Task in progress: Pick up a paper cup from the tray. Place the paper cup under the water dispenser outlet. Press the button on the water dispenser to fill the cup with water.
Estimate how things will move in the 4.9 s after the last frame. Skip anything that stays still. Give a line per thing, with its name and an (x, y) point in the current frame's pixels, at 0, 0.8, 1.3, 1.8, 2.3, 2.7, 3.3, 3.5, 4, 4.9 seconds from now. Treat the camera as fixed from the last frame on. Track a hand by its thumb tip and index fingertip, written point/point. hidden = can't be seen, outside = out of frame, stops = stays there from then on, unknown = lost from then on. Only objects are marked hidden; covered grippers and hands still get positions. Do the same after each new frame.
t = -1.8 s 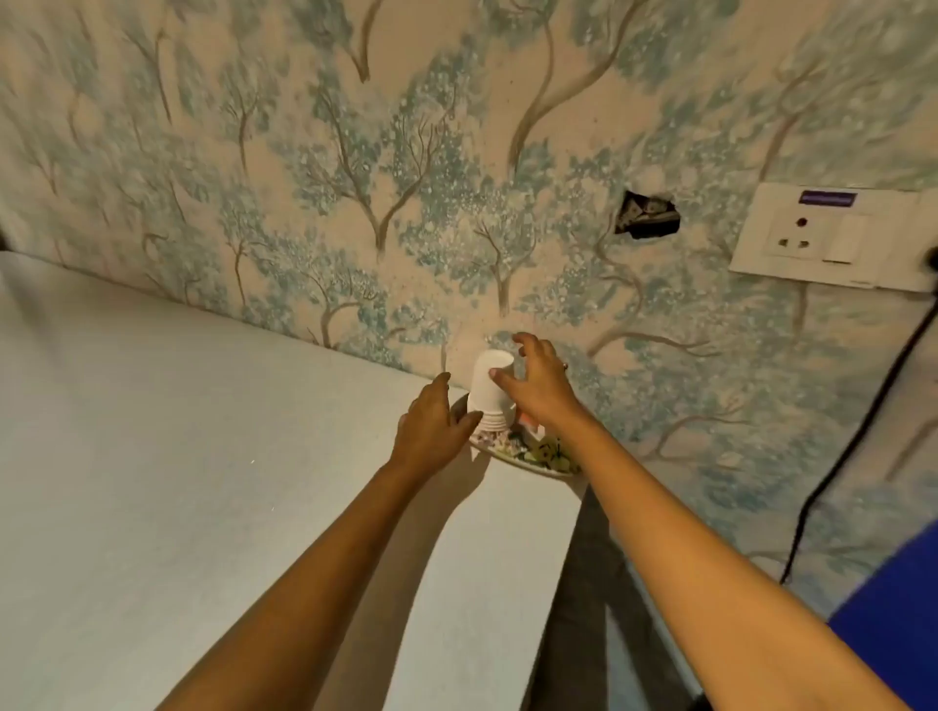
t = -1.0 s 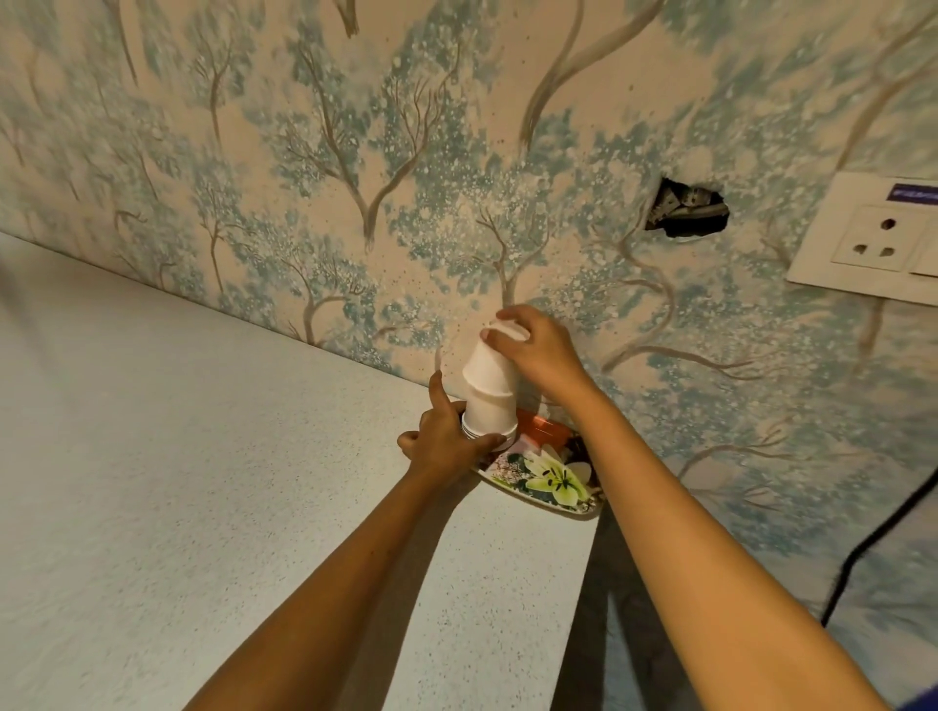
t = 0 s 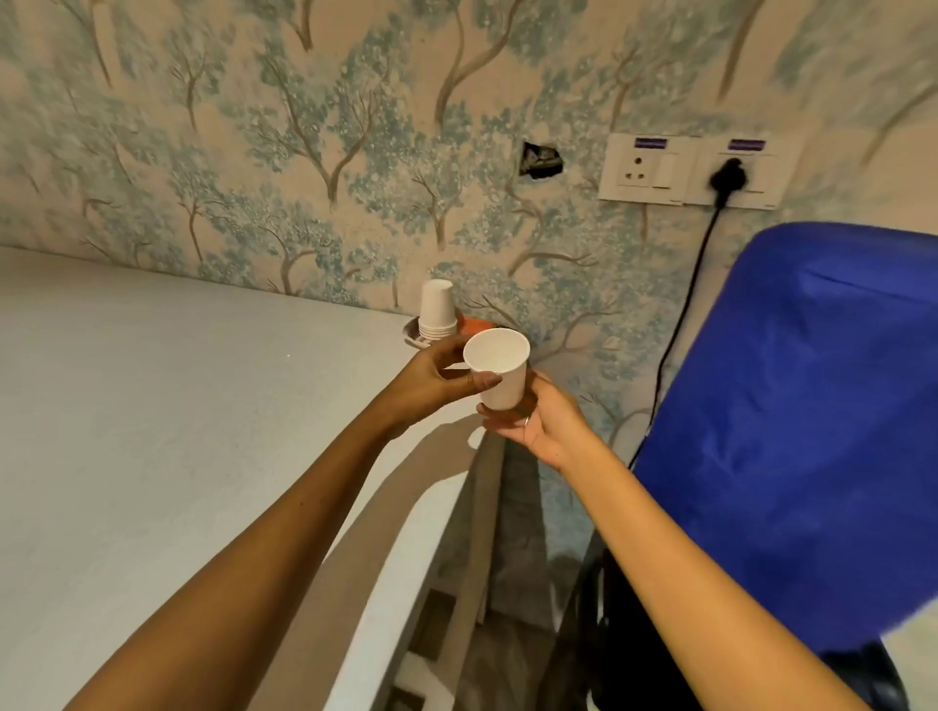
white paper cup: (498, 367) outside outside outside outside stops
left hand: (495, 378)/(492, 340) outside/(845, 652) outside outside outside outside outside/(669, 637) stops
right hand: (517, 373)/(500, 372) outside/(866, 654) outside outside outside outside outside/(783, 701) outside/(783, 701) outside/(782, 700) outside/(780, 699)

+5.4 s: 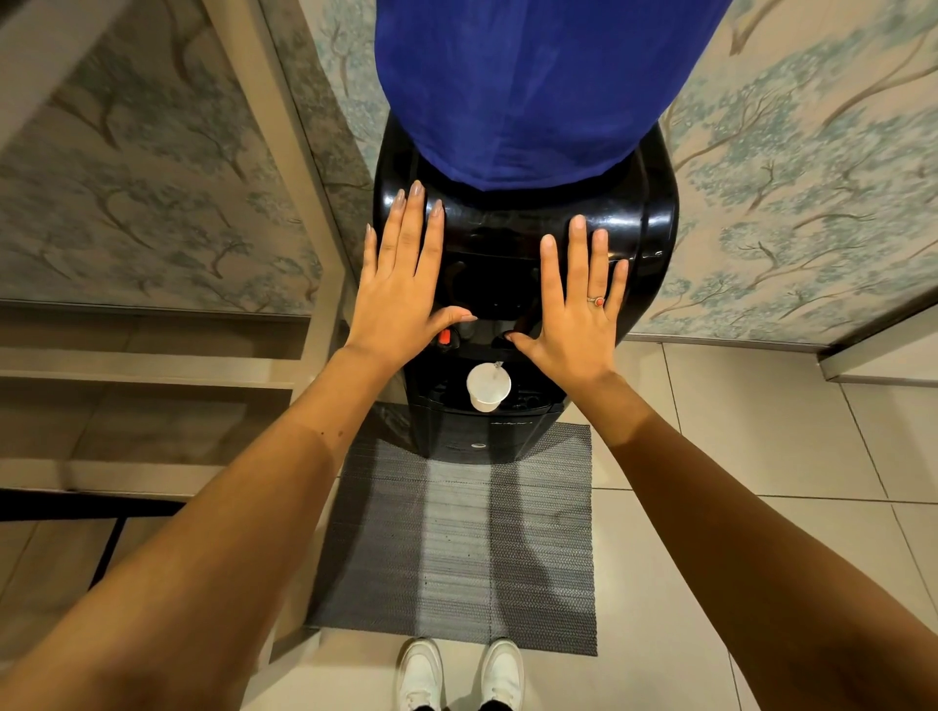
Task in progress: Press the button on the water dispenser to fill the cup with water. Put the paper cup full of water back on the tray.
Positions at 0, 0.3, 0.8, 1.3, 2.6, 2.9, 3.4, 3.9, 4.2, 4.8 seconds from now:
white paper cup: (488, 387) (488, 387) (488, 387) (488, 387) (488, 387) (488, 391) (492, 403) (534, 365) (661, 123) hidden
left hand: (475, 313)/(431, 205) (473, 314)/(431, 207) (474, 314)/(432, 207) (474, 315)/(431, 209) (457, 415)/(451, 396) (475, 398)/(468, 370) (475, 407)/(483, 381) (487, 337)/(507, 315) (598, 41)/(603, 20) unknown
right hand: (512, 336)/(553, 238) (510, 336)/(553, 238) (512, 337)/(553, 239) (510, 339)/(553, 240) (499, 414)/(523, 382) (478, 407)/(497, 370) (485, 424)/(500, 382) (524, 391)/(548, 313) (639, 158)/(681, 27) unknown

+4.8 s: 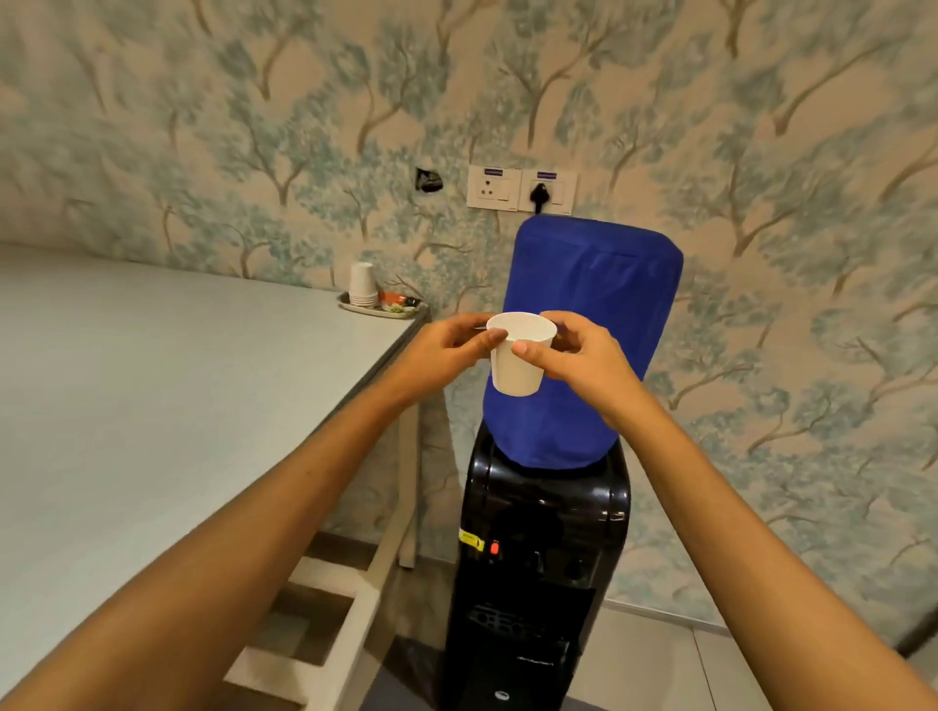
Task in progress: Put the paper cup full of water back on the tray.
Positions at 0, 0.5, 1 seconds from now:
white paper cup: (519, 353) (320, 351) (263, 384)
left hand: (499, 334)/(510, 320) (291, 334)/(304, 319) (246, 374)/(259, 358)
right hand: (515, 343)/(529, 321) (298, 347)/(339, 326) (246, 383)/(287, 360)

